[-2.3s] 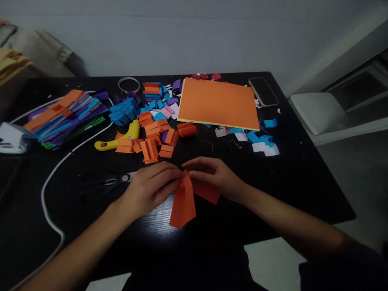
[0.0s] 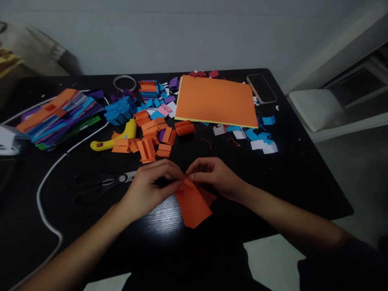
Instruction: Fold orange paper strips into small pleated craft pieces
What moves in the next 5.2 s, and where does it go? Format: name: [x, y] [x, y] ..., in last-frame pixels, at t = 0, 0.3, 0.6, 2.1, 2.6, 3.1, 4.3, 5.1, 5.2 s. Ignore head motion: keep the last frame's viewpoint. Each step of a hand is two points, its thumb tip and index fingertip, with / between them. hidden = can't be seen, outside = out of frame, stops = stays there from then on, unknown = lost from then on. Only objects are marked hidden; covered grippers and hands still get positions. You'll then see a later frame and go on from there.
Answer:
creased orange paper strip: [193, 200] [195, 203] [197, 204] [186, 204] [186, 215] [184, 215] [188, 212] [184, 210] [184, 205]
left hand: [183, 180]/[183, 183] [185, 183]/[185, 185] [185, 185]/[185, 187] [177, 183]/[184, 193] [183, 197]/[181, 198] [185, 201]/[180, 205] [182, 195]/[180, 199] [183, 191]/[179, 197] [184, 187]/[180, 194]
right hand: [187, 180]/[187, 176] [187, 181]/[188, 177] [188, 182]/[189, 179] [190, 203]/[190, 199] [191, 203]/[187, 205] [191, 202]/[188, 203] [190, 200]/[184, 201] [185, 200]/[181, 186] [184, 195]/[182, 185]

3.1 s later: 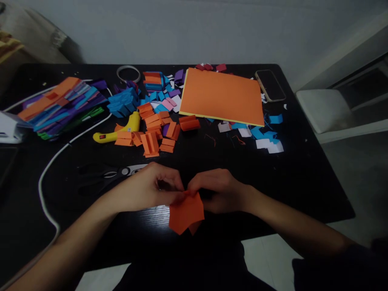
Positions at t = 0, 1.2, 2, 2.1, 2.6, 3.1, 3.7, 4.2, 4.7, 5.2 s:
creased orange paper strip: [186, 210] [190, 207] [186, 206] [186, 201] [186, 198] [192, 191] [198, 185] [192, 188] [189, 190] [190, 189]
left hand: [187, 197]/[182, 200] [185, 191]/[182, 194] [186, 187]/[181, 193] [186, 183]/[182, 190] [184, 180]/[185, 185] [186, 172]/[185, 178] [187, 174]/[188, 170] [186, 173]/[183, 170] [185, 172]/[185, 171] [184, 170]/[184, 171]
right hand: [193, 198]/[190, 199] [192, 196]/[186, 197] [187, 196]/[184, 182] [186, 191]/[185, 181] [188, 187]/[186, 172] [189, 173]/[188, 170] [195, 165]/[189, 162] [190, 178]/[190, 168] [188, 181]/[189, 172] [188, 176]/[188, 173]

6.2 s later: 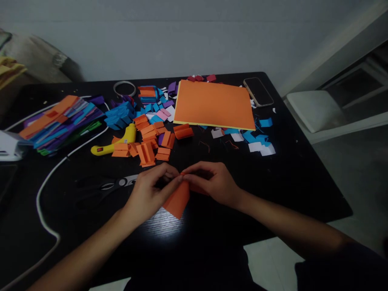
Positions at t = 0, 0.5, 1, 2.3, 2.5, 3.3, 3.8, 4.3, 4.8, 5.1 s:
creased orange paper strip: [181, 194] [181, 192] [183, 185] stops
left hand: [183, 178]/[180, 179] [182, 178]/[179, 177] [182, 182]/[178, 172] [180, 177]/[182, 173] stops
right hand: [183, 180]/[181, 175] [185, 178]/[181, 171] [187, 175]/[184, 169] [185, 174]/[184, 172] [186, 174]/[183, 170] [187, 173]/[183, 169] stops

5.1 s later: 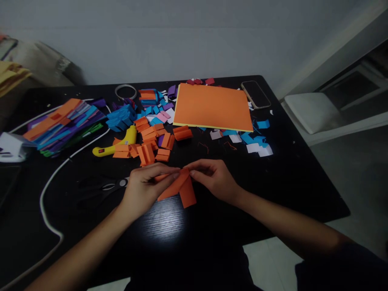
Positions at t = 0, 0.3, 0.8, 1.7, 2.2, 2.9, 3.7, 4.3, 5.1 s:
creased orange paper strip: [181, 184] [181, 184] [184, 184] [183, 190] [180, 197] [173, 197] [181, 192] [182, 184] [182, 180]
left hand: [178, 175]/[181, 172] [179, 175]/[181, 172] [156, 159]/[171, 160] [172, 193]/[179, 200] [171, 194]/[187, 184] [172, 193]/[177, 190] [179, 194]/[179, 193] [184, 176]/[182, 179] [182, 175]/[178, 174]
right hand: [188, 173]/[183, 170] [188, 174]/[182, 170] [186, 177]/[183, 165] [186, 181]/[185, 173] [183, 191]/[179, 184] [184, 195]/[184, 189] [182, 196]/[180, 188] [183, 186]/[182, 175] [184, 182]/[183, 172]

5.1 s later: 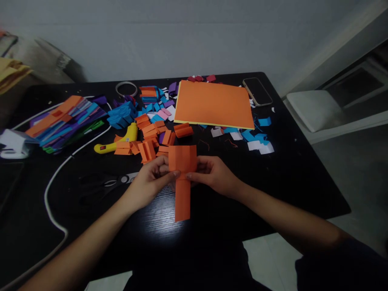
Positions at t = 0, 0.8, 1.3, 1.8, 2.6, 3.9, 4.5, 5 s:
left hand: [182, 172]/[179, 171] [181, 168]/[178, 175] [181, 172]/[176, 165] [183, 173]/[179, 161] [180, 170]/[178, 169] [184, 177]/[183, 165] [179, 167]/[175, 162] [173, 169]/[171, 169]
right hand: [185, 179]/[184, 169] [184, 180]/[181, 168] [186, 167]/[186, 164] [186, 171]/[187, 159] [184, 180]/[182, 168] [183, 176]/[184, 167] [185, 172]/[189, 167] [185, 176]/[187, 172]

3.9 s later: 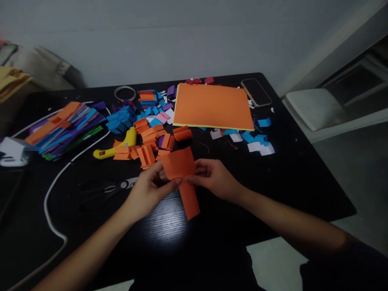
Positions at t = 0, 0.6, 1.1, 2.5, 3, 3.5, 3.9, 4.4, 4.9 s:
creased orange paper strip: [183, 177] [181, 174] [179, 183] [179, 189] [179, 188] [181, 175] [188, 174] [185, 176] [182, 187]
left hand: [185, 181]/[183, 169] [179, 172]/[174, 166] [172, 173]/[171, 174] [180, 176]/[178, 178] [175, 174]/[172, 179] [155, 155]/[161, 158] [183, 178]/[181, 173] [183, 177]/[181, 177] [180, 185]/[179, 183]
right hand: [183, 181]/[184, 171] [185, 177]/[189, 171] [185, 180]/[188, 175] [180, 190]/[181, 189] [180, 188]/[184, 191] [185, 175]/[186, 177] [186, 177]/[192, 167] [183, 186]/[184, 172] [189, 181]/[187, 177]

